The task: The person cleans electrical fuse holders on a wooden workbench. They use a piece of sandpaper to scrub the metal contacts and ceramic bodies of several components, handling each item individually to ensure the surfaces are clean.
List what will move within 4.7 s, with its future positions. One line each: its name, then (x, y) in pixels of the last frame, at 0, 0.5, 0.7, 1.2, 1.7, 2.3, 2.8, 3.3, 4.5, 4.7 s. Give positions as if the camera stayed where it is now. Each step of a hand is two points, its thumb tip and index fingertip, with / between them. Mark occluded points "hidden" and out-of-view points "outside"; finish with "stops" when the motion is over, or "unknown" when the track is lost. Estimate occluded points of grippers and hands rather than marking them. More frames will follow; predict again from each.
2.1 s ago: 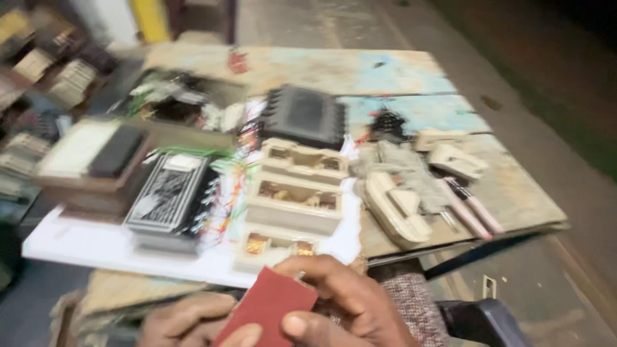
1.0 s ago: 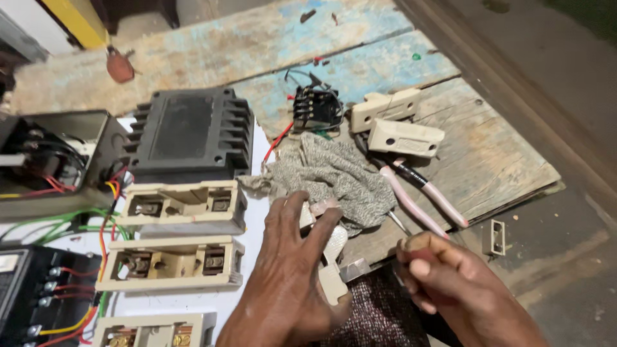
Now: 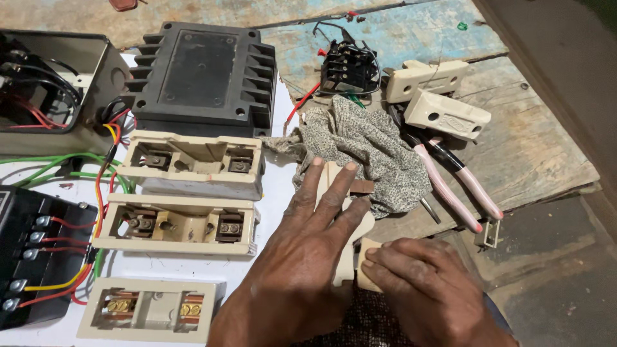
cream ceramic fuse carrier with copper blades: (351, 231) (356, 224) (355, 223) (349, 223) (351, 223) (341, 201) (341, 201) (338, 201) (346, 192) (345, 194)
red sandpaper piece with tan backing: (372, 265) (368, 260) (374, 259) (378, 265) (381, 270) (409, 261) (415, 306) (407, 282) (377, 238) (378, 241)
left hand: (331, 295)/(360, 198) (335, 275)/(367, 193) (332, 277)/(366, 193) (322, 277)/(365, 192) (320, 274)/(366, 193) (353, 269)/(360, 225) (383, 286)/(384, 291) (353, 271)/(345, 232) (336, 250)/(336, 182) (336, 251)/(335, 184)
right hand: (382, 280)/(372, 264) (387, 277)/(373, 257) (391, 277)/(375, 256) (391, 279)/(372, 258) (395, 287)/(381, 267) (427, 256)/(407, 248) (446, 290)/(409, 286) (410, 278)/(407, 277) (357, 234)/(372, 238) (360, 235)/(369, 237)

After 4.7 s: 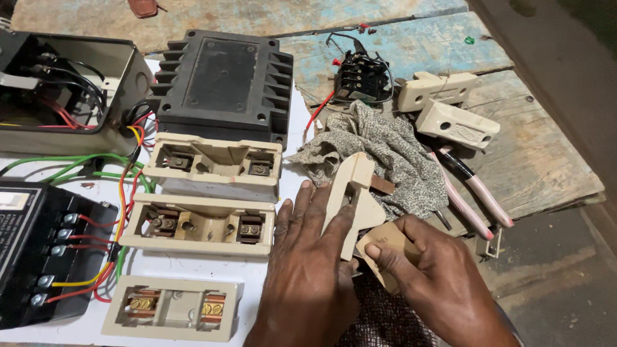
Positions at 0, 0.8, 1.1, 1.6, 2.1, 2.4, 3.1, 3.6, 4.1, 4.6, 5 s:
cream ceramic fuse carrier with copper blades: (355, 205) (358, 210) (358, 208) (357, 212) (355, 206) (357, 208) (360, 206) (355, 208) (351, 211) (357, 227) (350, 216)
red sandpaper piece with tan backing: (389, 252) (393, 259) (392, 258) (391, 261) (386, 257) (391, 263) (386, 256) (421, 266) (402, 276) (435, 282) (443, 267)
left hand: (348, 261)/(346, 195) (345, 265)/(349, 195) (339, 264)/(349, 200) (340, 263)/(348, 199) (341, 263)/(350, 207) (333, 265)/(353, 196) (332, 270)/(351, 200) (322, 269)/(346, 210) (347, 286)/(352, 238) (382, 238)/(368, 198) (375, 220)/(359, 179)
right hand: (371, 245)/(379, 247) (371, 252)/(380, 255) (374, 253)/(379, 256) (377, 256)/(383, 255) (371, 249)/(372, 243) (372, 254)/(380, 256) (369, 251)/(379, 252) (406, 257)/(408, 259) (386, 264)/(379, 260) (423, 269)/(425, 270) (419, 262)/(423, 236)

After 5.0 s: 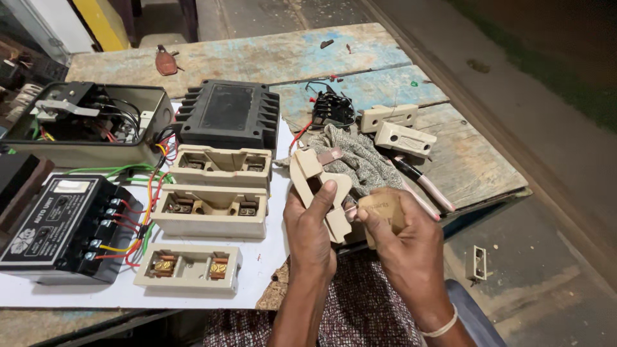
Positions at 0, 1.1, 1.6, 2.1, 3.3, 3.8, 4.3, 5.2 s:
red sandpaper piece with tan backing: (382, 212) (368, 213) (373, 221) (373, 226) (371, 213) (372, 213) (375, 225) (371, 214)
right hand: (365, 208)/(369, 195) (352, 210)/(363, 218) (352, 214)/(366, 222) (353, 216)/(362, 222) (351, 211)/(366, 221) (355, 206)/(368, 218) (359, 209)/(368, 219) (353, 212)/(363, 220)

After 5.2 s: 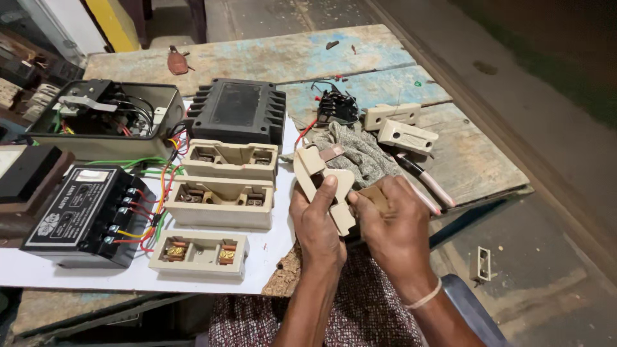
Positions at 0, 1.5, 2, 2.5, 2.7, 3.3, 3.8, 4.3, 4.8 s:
red sandpaper piece with tan backing: (374, 201) (377, 215) (380, 204) (386, 200) (383, 210) (386, 204) (393, 207) (383, 213) (382, 219)
right hand: (357, 200)/(366, 208) (358, 200)/(364, 205) (364, 194)/(377, 209) (368, 192)/(379, 206) (369, 196)/(381, 208) (368, 188)/(375, 200) (379, 191)/(386, 202) (365, 196)/(376, 203) (362, 197)/(375, 208)

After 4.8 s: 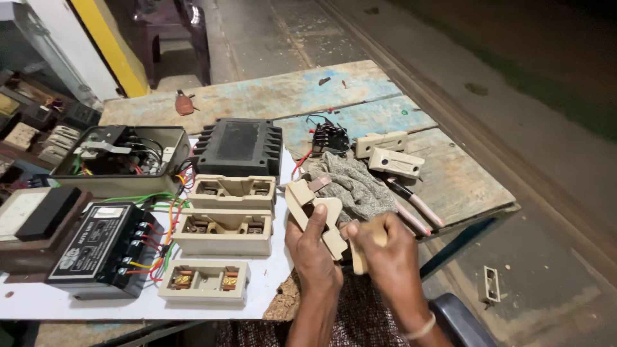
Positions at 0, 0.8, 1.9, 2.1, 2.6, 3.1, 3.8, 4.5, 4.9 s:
red sandpaper piece with tan backing: (368, 242) (361, 235) (362, 235) (363, 238) (361, 237) (366, 229) (369, 236) (366, 238) (361, 231)

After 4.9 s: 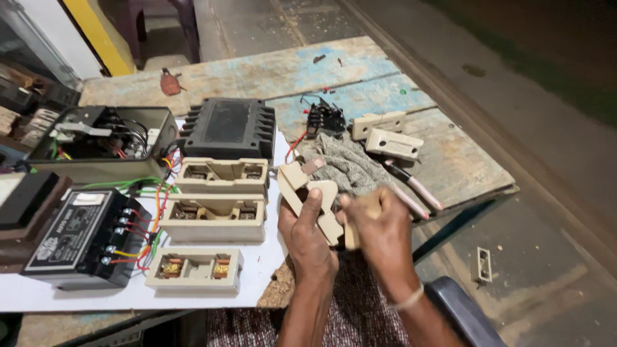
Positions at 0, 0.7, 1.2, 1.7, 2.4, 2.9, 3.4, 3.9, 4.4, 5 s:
cream ceramic fuse carrier with copper blades: (311, 201) (310, 199) (312, 203) (310, 202) (310, 200) (316, 193) (320, 203) (330, 215) (318, 221) (333, 193)
red sandpaper piece with tan backing: (362, 215) (362, 227) (362, 215) (362, 230) (392, 213) (406, 225) (402, 217) (421, 210) (395, 248) (391, 184)
left hand: (322, 189)/(309, 165) (319, 189)/(305, 167) (320, 190)/(308, 168) (317, 189)/(307, 165) (316, 191)/(303, 172) (325, 203)/(306, 177) (322, 201)/(319, 185) (313, 204)/(318, 178) (299, 206)/(321, 180) (332, 192)/(327, 164)
right hand: (343, 202)/(358, 214) (344, 209)/(358, 220) (340, 204)/(358, 215) (341, 218)/(359, 228) (391, 187)/(389, 196) (398, 206)/(383, 207) (408, 212)/(391, 209) (402, 216)/(397, 212) (381, 251)/(372, 242) (380, 181)/(373, 177)

